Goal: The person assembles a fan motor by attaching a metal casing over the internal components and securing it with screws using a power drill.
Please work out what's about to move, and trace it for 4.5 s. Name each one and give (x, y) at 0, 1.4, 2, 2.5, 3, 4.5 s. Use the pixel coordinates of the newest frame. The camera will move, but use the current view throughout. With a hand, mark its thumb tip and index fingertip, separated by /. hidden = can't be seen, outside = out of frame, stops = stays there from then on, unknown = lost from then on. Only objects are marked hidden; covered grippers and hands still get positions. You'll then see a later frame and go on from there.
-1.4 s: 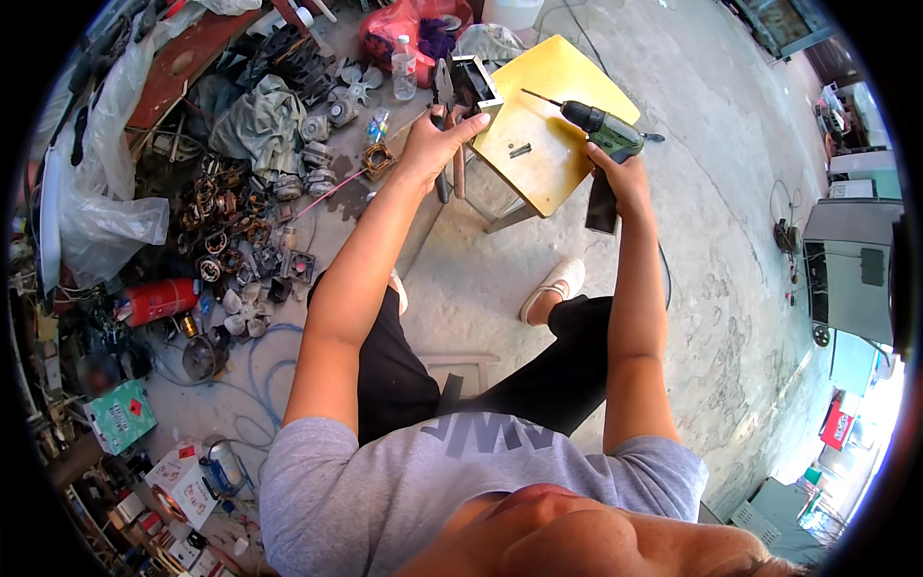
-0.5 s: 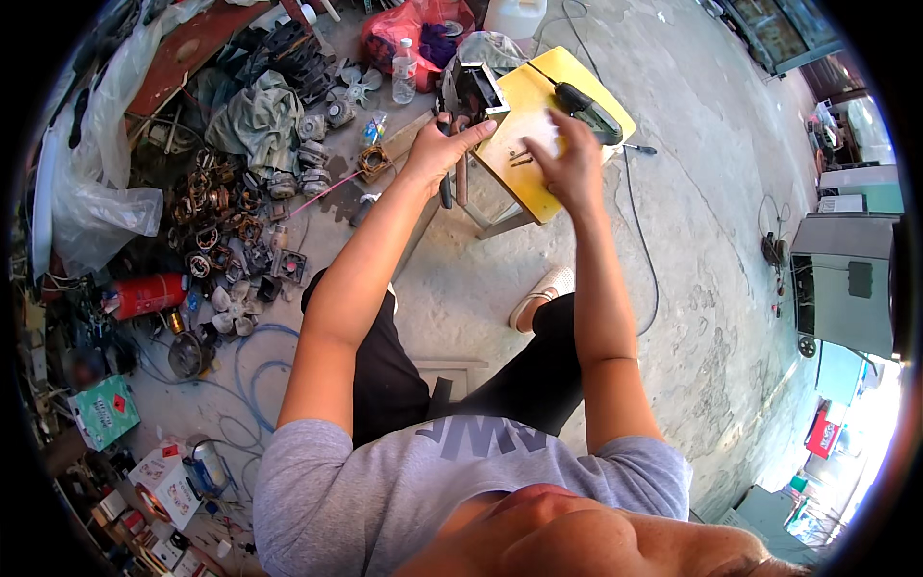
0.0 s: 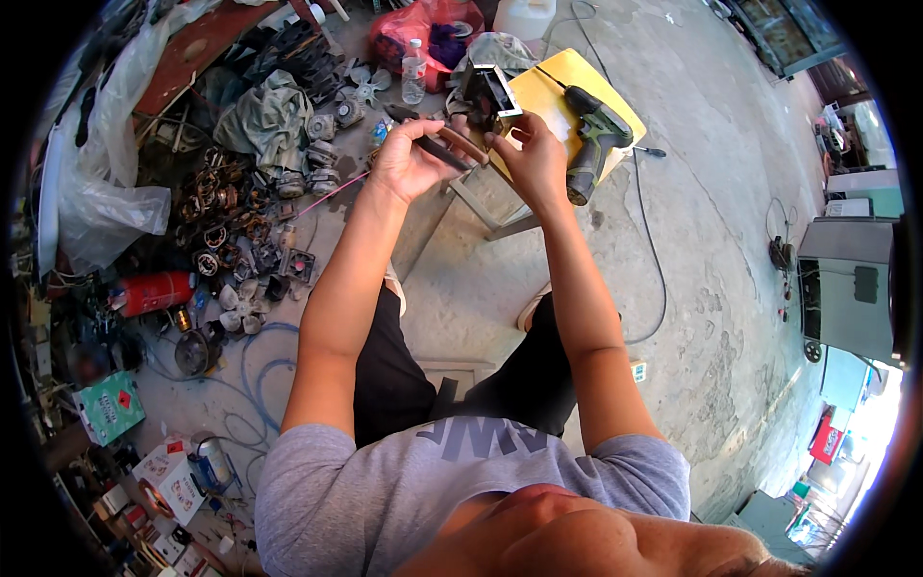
cooling fan in metal casing: (492, 98) (539, 103) (530, 113) (522, 125) stops
pliers with black and brown handles: (451, 146) (509, 175) (509, 179) (500, 186) (499, 191) (505, 194)
left hand: (441, 124)/(438, 116) (486, 220)/(512, 172) (486, 226)/(515, 177) (477, 227)/(506, 185) (483, 226)/(509, 200) (516, 206)/(507, 222)
right hand: (489, 137)/(515, 118) (552, 147)/(564, 118) (548, 155)/(562, 122) (549, 161)/(555, 125) (551, 164)/(558, 128) (548, 168)/(559, 131)

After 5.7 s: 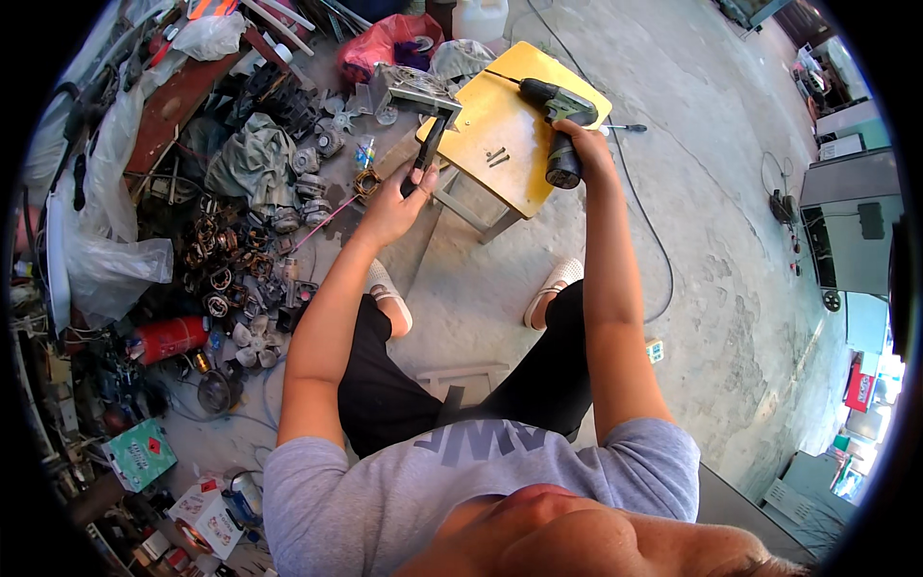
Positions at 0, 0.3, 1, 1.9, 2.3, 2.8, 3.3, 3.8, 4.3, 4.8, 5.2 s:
green and black cordless drill: (568, 113) (602, 105) (596, 177) (579, 178) (579, 175) (579, 165) (577, 163) stops
cooling fan in metal casing: (414, 92) (404, 92) (413, 118) (426, 123) (425, 123) (427, 127) (425, 132) (423, 157) (421, 165) (423, 166) (436, 156)
pliers with black and brown handles: (423, 159) (410, 161) (396, 170) (397, 171) (396, 171) (394, 170) (388, 172) (385, 177) (378, 180) (381, 179) (391, 176)
left hand: (428, 178)/(428, 174) (422, 177)/(413, 166) (393, 189)/(393, 159) (390, 186)/(394, 158) (390, 186)/(394, 159) (388, 181)/(394, 155) (388, 179)/(391, 154) (388, 183)/(391, 158) (381, 188)/(379, 162) (378, 192)/(381, 160) (391, 185)/(386, 163)
right hand: (551, 123)/(554, 130) (576, 127)/(561, 116) (570, 199)/(554, 198) (554, 196)/(537, 205) (555, 195)/(538, 203) (561, 191)/(551, 196) (557, 187)/(557, 195) stops

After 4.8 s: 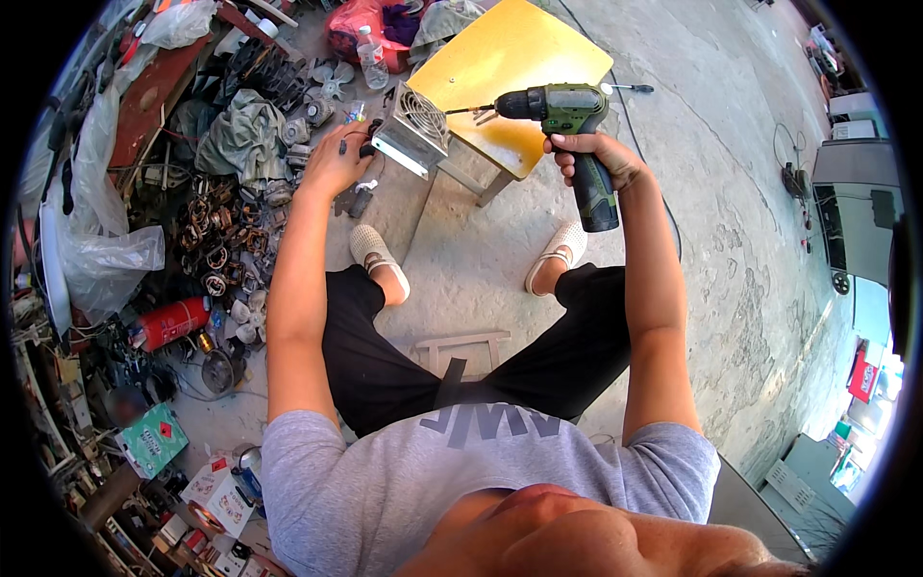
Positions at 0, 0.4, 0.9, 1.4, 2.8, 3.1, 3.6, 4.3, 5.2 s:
green and black cordless drill: (574, 114) (577, 113) (576, 117) (577, 118) (582, 118) (583, 118) (582, 118) (581, 117) (601, 111)
cooling fan in metal casing: (412, 127) (425, 116) (437, 97) (451, 78) (434, 74) (436, 74) (437, 72) (469, 84) (492, 77)
pliers with black and brown handles: (368, 143) (377, 139) (383, 137) (384, 131) (387, 131) (387, 131) (385, 129) (382, 127) (448, 73)
left hand: (366, 156)/(367, 124) (377, 148)/(372, 126) (380, 146)/(378, 129) (384, 145)/(375, 126) (387, 144)/(382, 122) (387, 143)/(382, 121) (386, 139)/(383, 117) (385, 135)/(378, 117) (456, 92)/(445, 64)
right hand: (553, 138)/(550, 148) (557, 139)/(552, 148) (560, 139)/(554, 149) (561, 141)/(554, 151) (568, 139)/(559, 150) (568, 139)/(561, 151) (567, 138)/(563, 146) (566, 139)/(554, 150) (584, 130)/(567, 138)

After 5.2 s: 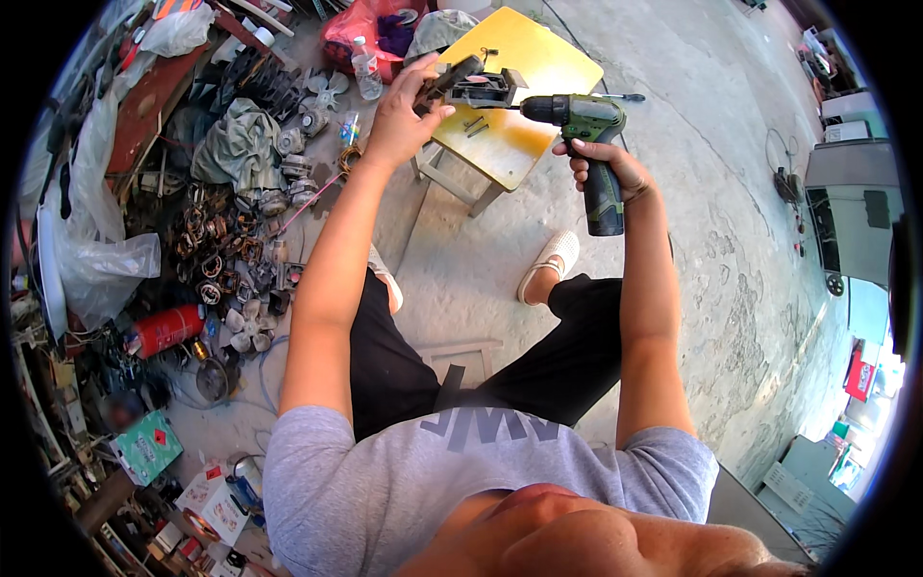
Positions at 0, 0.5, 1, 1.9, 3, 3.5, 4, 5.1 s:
green and black cordless drill: (591, 123) (600, 121) (596, 111) (541, 81) stops
cooling fan in metal casing: (483, 89) (480, 84) (452, 99) (452, 99) (451, 98) (451, 97) (463, 88) (455, 73)
pliers with black and brown handles: (440, 87) (447, 78) (384, 58) (398, 101) (513, 137) stops
left hand: (448, 105)/(437, 78) (442, 87)/(439, 71) (411, 66)/(400, 63) (390, 81)/(421, 81) (393, 103)/(403, 81) (403, 106)/(410, 80) (417, 114)/(421, 79) (446, 110)/(424, 88)
right hand: (574, 142)/(558, 150) (579, 140)/(563, 147) (575, 129)/(582, 126) (436, 160)/(462, 80) (492, 156)/(537, 136) (454, 146)/(499, 81) (496, 73)/(539, 51) (530, 64)/(518, 69)

